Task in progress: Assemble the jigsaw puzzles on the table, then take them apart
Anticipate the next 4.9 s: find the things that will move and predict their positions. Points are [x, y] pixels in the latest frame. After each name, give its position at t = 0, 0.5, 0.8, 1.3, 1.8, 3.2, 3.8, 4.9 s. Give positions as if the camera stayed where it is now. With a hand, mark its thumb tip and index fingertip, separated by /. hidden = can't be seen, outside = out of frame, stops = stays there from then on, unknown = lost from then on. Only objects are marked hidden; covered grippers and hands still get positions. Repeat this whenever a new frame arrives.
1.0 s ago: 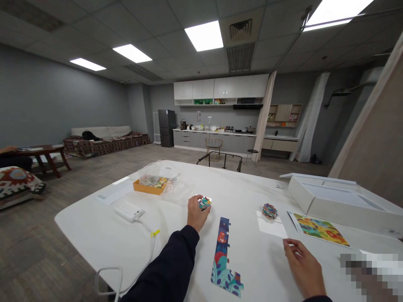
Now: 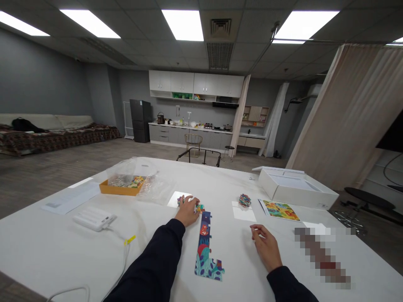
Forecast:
teal puzzle piece with orange flower: [200, 208] [232, 224] [243, 228] [232, 269] [229, 273] stops
teal and purple puzzle piece: hidden [189, 213] [189, 213] [189, 213] [189, 213] [241, 234] [236, 238] [244, 275]
left hand: [197, 212]/[200, 205] [228, 227]/[227, 218] [225, 232]/[225, 225] [217, 260]/[217, 253] [215, 261]/[217, 256] [236, 242]/[237, 229] [235, 244]/[236, 233] [231, 273]/[238, 277]
right hand: [252, 228]/[251, 230] [243, 226]/[238, 223] [239, 229]/[244, 229] [230, 264]/[231, 255] [227, 272]/[225, 258] [241, 235]/[239, 235] [239, 239]/[239, 233] [244, 291]/[243, 267]

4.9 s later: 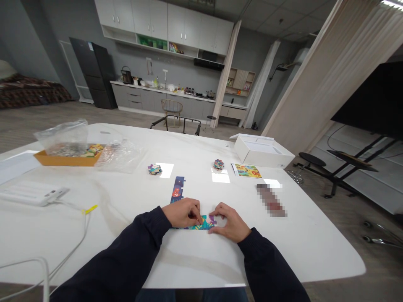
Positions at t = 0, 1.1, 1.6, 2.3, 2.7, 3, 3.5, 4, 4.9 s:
purple, white and teal puzzle piece: [155, 169] [152, 168] [214, 197] [220, 221] [217, 223] [215, 222] [220, 224] stops
white and turquoise puzzle piece: hidden hidden [156, 169] [156, 169] [156, 169] [156, 169] [154, 169] [155, 168] [229, 215]
left hand: [197, 223]/[203, 225] [156, 170]/[153, 164] [213, 207]/[214, 192] [204, 227]/[205, 226] [205, 227]/[205, 225] [207, 228]/[205, 227] [159, 171]/[151, 164] [157, 170]/[151, 165] [218, 228]/[219, 223]
right hand: [208, 234]/[209, 217] [217, 192]/[218, 192] [216, 193]/[216, 191] [222, 219]/[221, 214] [219, 220]/[219, 215] [217, 219]/[219, 213] [225, 194]/[227, 197] [225, 195]/[227, 198] [230, 215]/[231, 208]

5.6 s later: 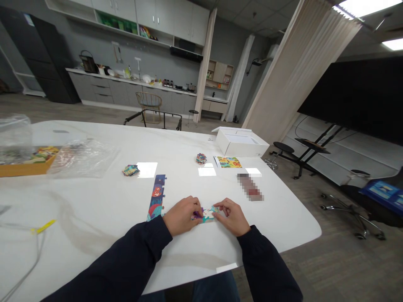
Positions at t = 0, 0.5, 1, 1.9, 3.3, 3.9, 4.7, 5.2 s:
yellow and teal corner puzzle piece: [130, 169] [127, 169] [133, 167] [225, 208] [224, 213] stops
purple and green puzzle piece: hidden hidden hidden [130, 170] [128, 169] [129, 170] [219, 191] [224, 198]
left hand: [201, 222]/[203, 220] [133, 172]/[124, 165] [141, 172]/[134, 165] [210, 230]/[213, 224] [133, 172]/[126, 168] [130, 173]/[124, 168] [215, 201]/[213, 195] [217, 220]/[220, 219]
right hand: [214, 211]/[214, 206] [216, 186]/[216, 187] [216, 186]/[216, 186] [225, 208]/[223, 204] [221, 187]/[222, 187] [221, 186]/[222, 186] [218, 189]/[218, 186] [219, 198]/[219, 195]

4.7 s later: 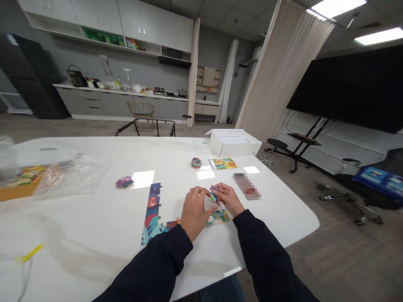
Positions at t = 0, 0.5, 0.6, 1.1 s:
purple and green puzzle piece: [214, 195] [222, 200] [221, 201] [220, 204]
left hand: [213, 205]/[210, 199] [216, 225]/[219, 223] [216, 225]/[219, 223] [215, 221]/[217, 218]
right hand: [214, 192]/[215, 189] [217, 202]/[217, 198] [217, 202]/[216, 198] [220, 197]/[219, 195]

